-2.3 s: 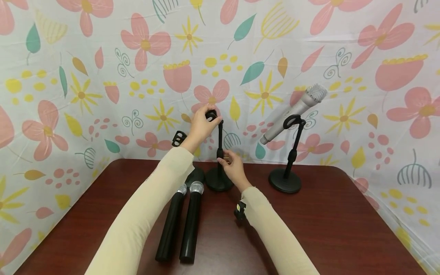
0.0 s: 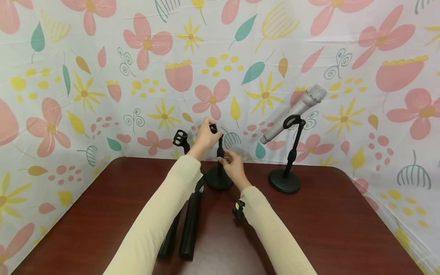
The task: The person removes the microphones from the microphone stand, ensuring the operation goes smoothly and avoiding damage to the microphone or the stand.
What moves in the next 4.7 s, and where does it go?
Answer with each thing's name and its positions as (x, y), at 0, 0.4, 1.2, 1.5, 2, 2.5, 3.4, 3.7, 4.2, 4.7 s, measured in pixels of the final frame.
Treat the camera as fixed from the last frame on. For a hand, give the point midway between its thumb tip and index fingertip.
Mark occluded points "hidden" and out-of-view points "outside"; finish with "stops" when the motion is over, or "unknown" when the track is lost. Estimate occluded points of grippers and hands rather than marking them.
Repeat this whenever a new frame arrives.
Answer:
left hand: (226, 128) (226, 128) (226, 135) (226, 136) (226, 136) (226, 134) (225, 136) (228, 141) (230, 148) (230, 150)
right hand: (225, 154) (225, 154) (225, 154) (225, 154) (229, 156) (247, 157) (300, 152) (305, 151) (299, 154) (299, 155)

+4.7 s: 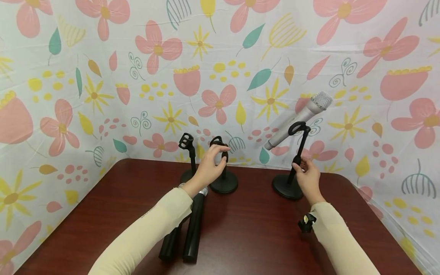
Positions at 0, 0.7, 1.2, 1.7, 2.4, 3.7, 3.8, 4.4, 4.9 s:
silver microphone: (298, 122) (290, 121) (273, 124) (261, 121) (246, 121) (235, 126) stops
black desktop microphone stand: (297, 161) (290, 160) (276, 162) (265, 163) (253, 163) (245, 166) stops
left hand: (236, 154) (239, 153) (241, 146) (248, 135) (253, 115) (250, 118) (250, 117) stops
right hand: (303, 160) (295, 160) (281, 161) (270, 162) (259, 164) (250, 168) stops

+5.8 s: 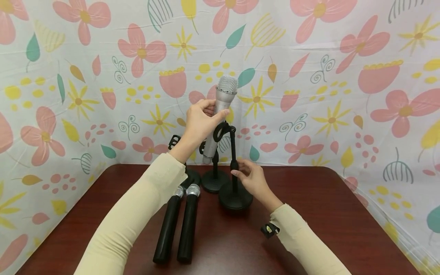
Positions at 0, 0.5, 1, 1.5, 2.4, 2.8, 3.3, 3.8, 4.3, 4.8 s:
silver microphone: (218, 121) (216, 119) (216, 117) (208, 129) (210, 168) (209, 179) (207, 193) (207, 205) (209, 213) (209, 219)
black desktop microphone stand: (234, 165) (234, 166) (236, 166) (240, 166) (246, 164) (246, 165) stops
left hand: (231, 106) (229, 103) (225, 101) (217, 113) (220, 148) (218, 160) (217, 175) (217, 186) (219, 195) (219, 201)
right hand: (240, 166) (239, 167) (241, 168) (245, 167) (251, 165) (251, 165) (251, 166) stops

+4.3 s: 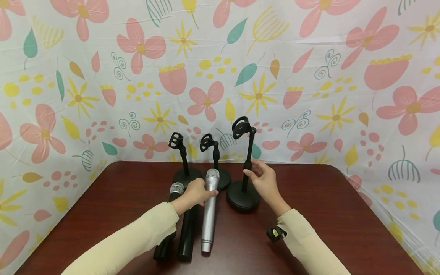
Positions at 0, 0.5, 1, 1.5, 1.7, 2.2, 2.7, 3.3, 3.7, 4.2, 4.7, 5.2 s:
silver microphone: (210, 212) (209, 218) (209, 222) stops
black desktop microphone stand: (247, 165) (247, 166) (246, 167) (246, 167) (247, 167) (248, 165) (250, 161) (250, 155) stops
left hand: (220, 193) (220, 199) (220, 203) (219, 204) (218, 205) (218, 204) (214, 187) (220, 176) (221, 169) (229, 150) (245, 120) (257, 115)
right hand: (253, 166) (252, 167) (251, 168) (251, 168) (252, 168) (252, 166) (255, 161) (255, 155) stops

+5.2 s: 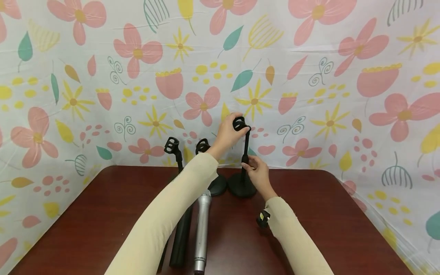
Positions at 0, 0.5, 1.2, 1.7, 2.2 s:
left hand: (252, 120) (253, 120) (253, 123) (252, 124) (252, 134)

